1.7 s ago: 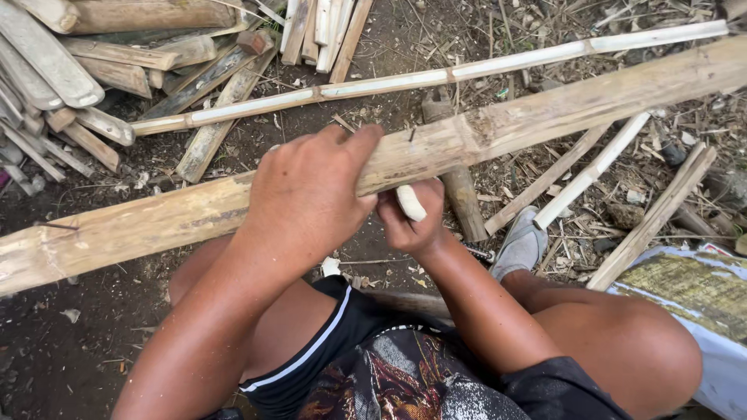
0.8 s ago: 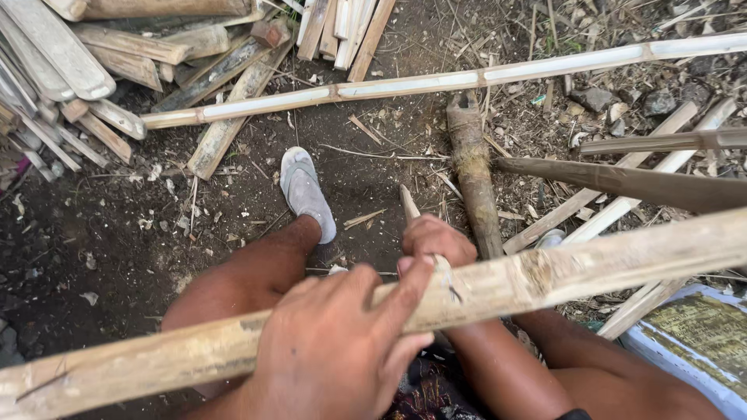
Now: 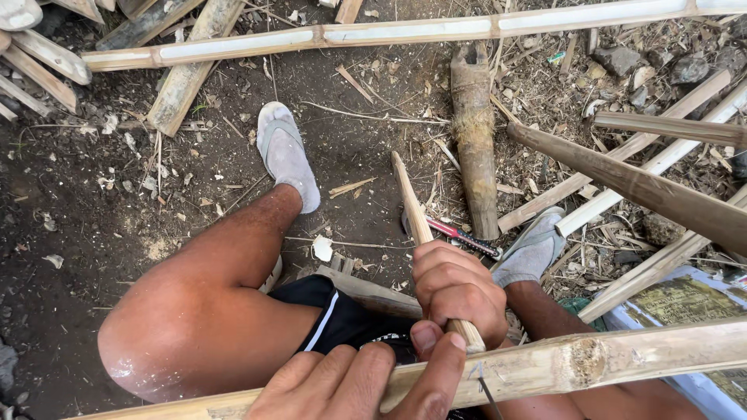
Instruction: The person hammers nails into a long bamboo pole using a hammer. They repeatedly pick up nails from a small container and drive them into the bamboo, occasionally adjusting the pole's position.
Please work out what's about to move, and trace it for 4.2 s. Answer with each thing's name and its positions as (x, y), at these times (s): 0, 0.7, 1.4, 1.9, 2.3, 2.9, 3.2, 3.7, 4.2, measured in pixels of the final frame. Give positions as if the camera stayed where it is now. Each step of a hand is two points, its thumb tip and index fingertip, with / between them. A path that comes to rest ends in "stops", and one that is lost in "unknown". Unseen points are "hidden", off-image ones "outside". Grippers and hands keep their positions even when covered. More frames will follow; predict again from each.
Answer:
long bamboo pole: (455, 380) (444, 358) (422, 268) (423, 248) (425, 243) (432, 232) (437, 225) (449, 218) (448, 218)
red-handled claw hammer: (449, 231) (449, 231) (439, 226) (561, 319) (702, 312) outside (636, 313) (708, 315) outside
straight bamboo stake: (421, 233) (429, 233) hidden hidden hidden (398, 293) (400, 286) (409, 282) (412, 282)
left hand: (410, 379)/(456, 339) (425, 396)/(446, 315) (402, 318)/(405, 225) (434, 298)/(433, 208) (434, 297)/(414, 233) (434, 288)/(424, 217) (433, 282)/(428, 200) (433, 272)/(406, 211) (434, 273)/(400, 213)
right hand: (415, 319)/(437, 310) (423, 305)/(434, 268) (444, 229)/(447, 217) (589, 364)/(569, 346) outside/(681, 403) outside (697, 413)/(696, 403) outside/(676, 386) (729, 385)/(686, 333)

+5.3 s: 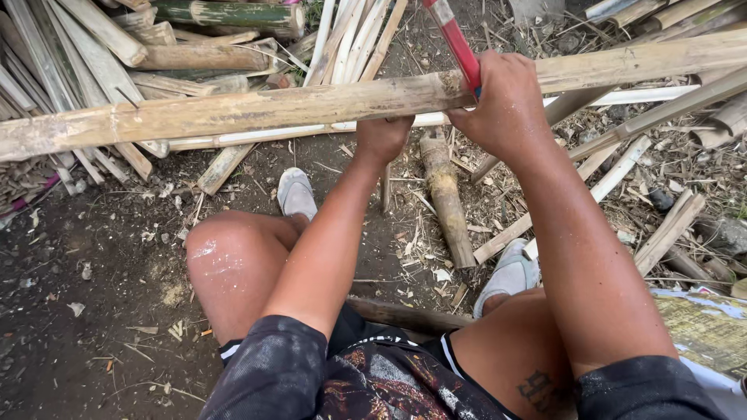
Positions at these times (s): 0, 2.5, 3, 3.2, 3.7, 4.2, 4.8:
long bamboo pole: (379, 99) hidden (378, 85) (395, 83) (390, 85) (394, 88) (398, 83)
red-handled claw hammer: (462, 52) hidden (474, 62) (474, 63) (511, 112) (455, 138) (528, 116)
straight bamboo stake: (386, 175) hidden (382, 156) stops
left hand: (416, 107)/(414, 94) (254, 304)/(252, 298) (354, 84)/(357, 65) (391, 56)/(398, 42) (391, 70)/(398, 66) stops

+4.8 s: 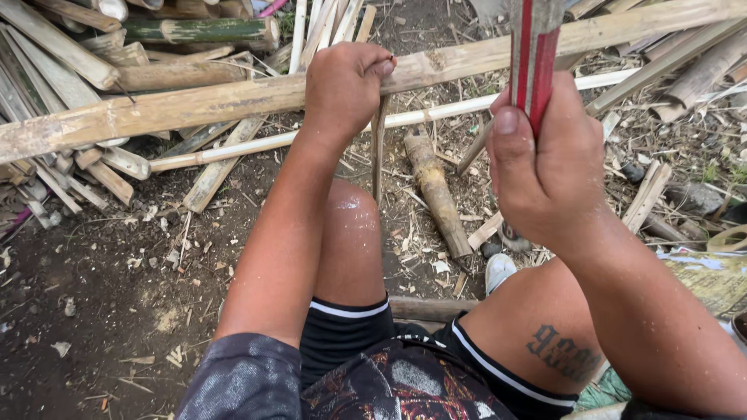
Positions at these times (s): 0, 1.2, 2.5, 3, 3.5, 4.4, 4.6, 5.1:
long bamboo pole: (391, 73) (377, 84) (373, 84) (374, 82) (381, 82) (380, 84) (387, 82) (386, 83)
red-handled claw hammer: (531, 82) (438, 50) (491, 84) (575, 60) (681, 69) (674, 72) (476, 106) (485, 87)
left hand: (390, 61)/(392, 60) (396, 87)/(394, 81) (404, 90)/(399, 80) stops
right hand: (490, 106)/(493, 107) (430, 72)/(448, 60) (488, 110)/(490, 113) (527, 97)/(510, 103) (586, 95)/(546, 102) (582, 84)/(540, 109) (483, 125)/(484, 145) (487, 132)/(487, 144)

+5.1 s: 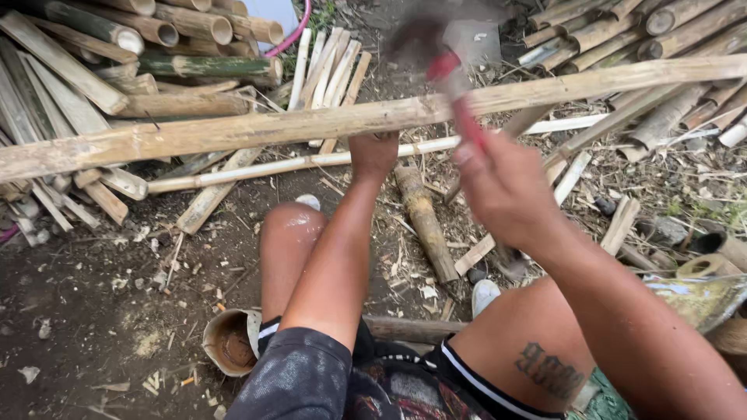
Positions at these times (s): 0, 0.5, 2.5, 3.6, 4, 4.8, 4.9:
long bamboo pole: (379, 117) (378, 119) (370, 144) (390, 134) (365, 137) (332, 143) (320, 147)
red-handled claw hammer: (467, 123) (477, 124) (436, 251) stops
straight bamboo stake: hidden hidden (499, 159) (508, 143) (498, 147) (478, 155) (470, 162)
curved bamboo stake: (620, 226) (620, 226) (620, 226) (613, 221) (539, 227) (479, 259) (466, 269)
flat tan bamboo slat: (612, 223) (612, 223) (612, 223) (604, 212) (514, 195) stops
left hand: (399, 123)/(390, 115) (398, 126)/(394, 120) (316, 162)/(305, 154) (320, 173)/(299, 168) (316, 168)/(300, 154) (357, 165)/(337, 127) (360, 162)/(341, 120)

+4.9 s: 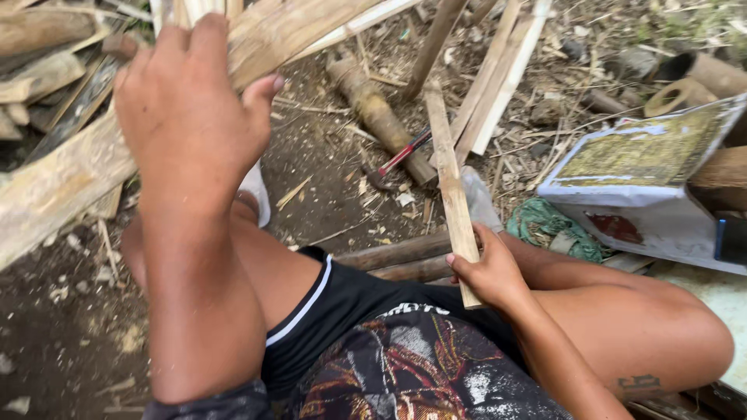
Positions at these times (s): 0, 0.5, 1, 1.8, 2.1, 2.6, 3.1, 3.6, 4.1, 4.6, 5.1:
long bamboo pole: (204, 79) (193, 88) (215, 80) (200, 41) (195, 45) (198, 41) (226, 50) (254, 24) (278, 40) (279, 33) (332, 54)
straight bamboo stake: (434, 47) (433, 40) (442, 9) outside outside outside outside outside (424, 9) (428, 5) outside
curved bamboo stake: (452, 192) (375, 208) (347, 147) (327, 47) (327, 65) (358, 63) (346, 63) (327, 72) (325, 90) (321, 95) (317, 80)
left hand: (276, 86)/(218, 23) (280, 76)/(220, 7) (290, 72)/(230, 3) (265, 59)/outside (248, 58)/outside (254, 57)/outside (278, 67)/outside (295, 50)/outside (316, 73)/outside (294, 76)/outside (323, 104)/(270, 26)
right hand: (451, 255)/(464, 225) (402, 258)/(396, 224) (417, 134)/(420, 104) (338, 33)/(348, 17) (323, 43)/(344, 35) (373, 42)/(365, 32) (382, 53)/(388, 61) (330, 65)/(329, 62) (326, 67)/(318, 50) (302, 81)/(296, 60) (317, 93)/(306, 78)

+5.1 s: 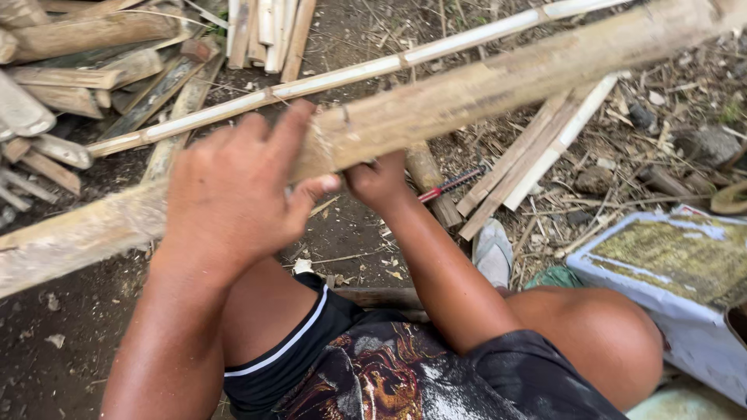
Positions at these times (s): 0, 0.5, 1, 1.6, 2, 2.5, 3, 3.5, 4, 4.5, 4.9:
long bamboo pole: (350, 134) (326, 182) (352, 246) (330, 237) (326, 240) (329, 238) (328, 242) (336, 250) (343, 213) (318, 150) (313, 132)
red-handled claw hammer: (444, 188) (444, 188) (444, 188) (444, 188) (444, 188) (444, 188) (444, 188) (444, 188) (445, 186) (446, 214) (559, 176)
straight bamboo stake: (479, 90) (515, 66) (502, 84) (446, 66) (436, 69) (437, 66) (437, 70) (452, 79) (486, 74) hidden hidden
curved bamboo stake: (344, 149) (341, 138) (355, 160) (324, 155) (320, 155) (321, 153) (321, 156) (325, 162) (331, 163) (318, 179) (308, 192)
left hand: (334, 178)/(298, 103) (342, 216)/(330, 140) (376, 274)/(370, 197) (340, 248)/(348, 190) (339, 245)/(346, 196) (340, 249)/(349, 198) (339, 250)/(347, 197) (350, 266)/(349, 205) (336, 252)/(331, 182) (325, 190)/(311, 111) (328, 164)/(313, 93)
right hand: (344, 146)/(336, 130) (340, 165)/(354, 165) (353, 200)/(370, 197) (334, 193)/(346, 193) (330, 192)/(344, 195) (327, 193)/(341, 195) (328, 193)/(341, 196) (331, 199)/(344, 202) (391, 193)/(397, 173) (445, 219)/(451, 212) (555, 228)/(541, 223)

